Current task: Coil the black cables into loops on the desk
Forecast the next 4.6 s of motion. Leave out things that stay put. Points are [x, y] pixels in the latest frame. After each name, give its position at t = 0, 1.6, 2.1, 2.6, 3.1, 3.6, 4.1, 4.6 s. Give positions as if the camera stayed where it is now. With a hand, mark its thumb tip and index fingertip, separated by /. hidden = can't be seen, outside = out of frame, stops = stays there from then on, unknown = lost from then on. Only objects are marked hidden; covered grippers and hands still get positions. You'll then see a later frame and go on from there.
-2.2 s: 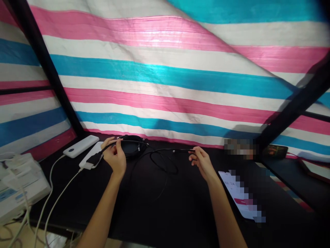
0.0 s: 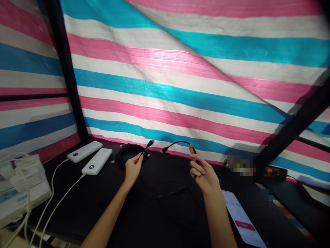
black cable: [170, 192] [183, 215] outside [162, 207] [175, 227] [197, 216] [197, 202] [197, 191]
left hand: [144, 155]/[143, 153] [101, 150]/[98, 150] [124, 126]/[129, 126] [99, 103]/[103, 99] [144, 136]/[153, 146] [163, 202]/[159, 199] [176, 197]/[172, 195] [166, 175]/[160, 174]

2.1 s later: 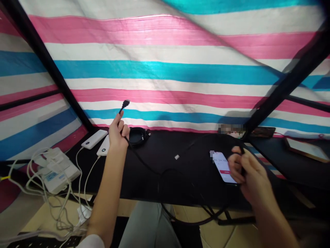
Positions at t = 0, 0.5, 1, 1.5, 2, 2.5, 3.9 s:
black cable: [173, 189] [157, 166] [170, 177] [187, 170] [188, 162] [189, 154] [176, 146]
left hand: [119, 114]/[123, 113] [91, 96]/[93, 92] [139, 119]/[149, 126] [162, 165]/[160, 164] [172, 161]/[169, 160] [163, 147]/[158, 147] [147, 113]/[145, 115]
right hand: [241, 153]/[234, 151] [220, 159]/[219, 162] [228, 148]/[226, 150] [231, 153]/[225, 155] [218, 158]/[211, 162] [211, 156]/[206, 155] [194, 144]/[191, 146]

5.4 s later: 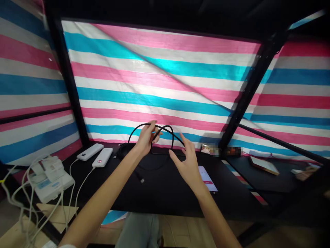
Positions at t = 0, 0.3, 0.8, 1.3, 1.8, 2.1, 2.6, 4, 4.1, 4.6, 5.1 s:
black cable: [157, 141] [152, 145] [156, 144] [160, 146] [154, 154] [155, 155] [153, 147] [157, 159] [157, 159] [165, 164] [168, 175]
left hand: [157, 118]/[157, 122] [157, 120]/[158, 126] [169, 131]/[170, 136] [167, 136]/[168, 140] [158, 135]/[157, 143] [150, 133]/[150, 141] [123, 131]/[124, 136] [152, 148]/[151, 147] [148, 146]/[148, 146] [125, 150]/[127, 149] [131, 155]/[133, 153]
right hand: [173, 150]/[180, 133] [175, 143]/[176, 138] [171, 133]/[167, 130] [170, 132]/[165, 139] [168, 140]/[168, 137] [168, 142]/[162, 139] [188, 141]/[186, 141] [162, 164]/[161, 165] [175, 153]/[173, 155] [204, 153]/[204, 156] [214, 160]/[213, 166]

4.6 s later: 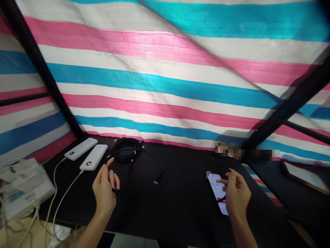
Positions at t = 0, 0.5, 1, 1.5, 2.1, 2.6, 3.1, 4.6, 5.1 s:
black cable: [168, 186] [171, 208] [184, 205] [188, 202] [176, 187] [188, 207] [189, 232] hidden [143, 242]
left hand: [108, 165]/[113, 159] [115, 174]/[123, 164] [148, 238]/[146, 222] [145, 186]/[143, 186] [119, 152]/[120, 157] [159, 202]/[153, 206] [154, 219]/[158, 214] outside [166, 227]/[172, 223]
right hand: [230, 171]/[227, 170] [249, 189]/[243, 194] [255, 191]/[247, 189] [256, 193]/[246, 191] [253, 194]/[243, 191] [246, 175]/[241, 177] [241, 177]/[245, 176] unknown

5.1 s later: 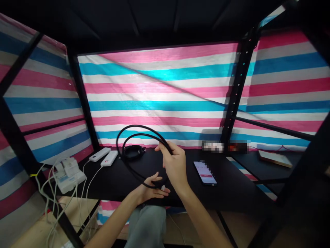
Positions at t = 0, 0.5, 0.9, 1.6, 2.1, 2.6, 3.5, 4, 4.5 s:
black cable: [144, 153] [173, 138] [166, 157] [155, 159] [151, 151] [156, 148] [163, 158] [164, 161] [165, 157]
left hand: [158, 170]/[163, 175] [152, 146]/[147, 143] [154, 153]/[154, 148] [153, 154]/[154, 154] [146, 145]/[148, 144] [146, 142]/[143, 150] [154, 148]/[153, 155] stops
right hand: [160, 143]/[156, 151] [189, 133]/[186, 136] [179, 147]/[180, 147] [158, 150]/[157, 146] [159, 142]/[160, 153] [165, 143]/[168, 149] [167, 148]/[166, 146] [171, 150]/[170, 149] [176, 146]/[176, 147]

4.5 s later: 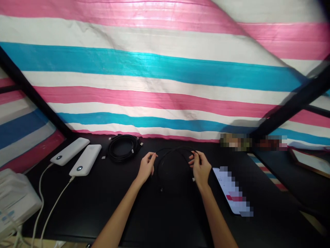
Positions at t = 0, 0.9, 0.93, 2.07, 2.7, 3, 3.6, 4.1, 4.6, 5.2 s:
black cable: [174, 169] [186, 173] [187, 173] [174, 182] [176, 183] [173, 177] [171, 175] [170, 177] [172, 182] [180, 192]
left hand: [156, 154]/[157, 158] [149, 151]/[151, 150] [149, 151]/[151, 150] [167, 170]/[168, 165] [164, 170]/[167, 167] [162, 164]/[166, 162] [157, 160]/[166, 164] [159, 160]/[158, 172] [163, 165]/[160, 173] [167, 176]/[165, 175]
right hand: [196, 153]/[193, 152] [194, 153]/[190, 156] [195, 153]/[190, 156] [181, 157]/[179, 156] [185, 167]/[175, 161] [188, 159]/[182, 153] [190, 154]/[187, 152] [179, 160]/[178, 158] [183, 158]/[179, 159] [197, 167]/[182, 175]

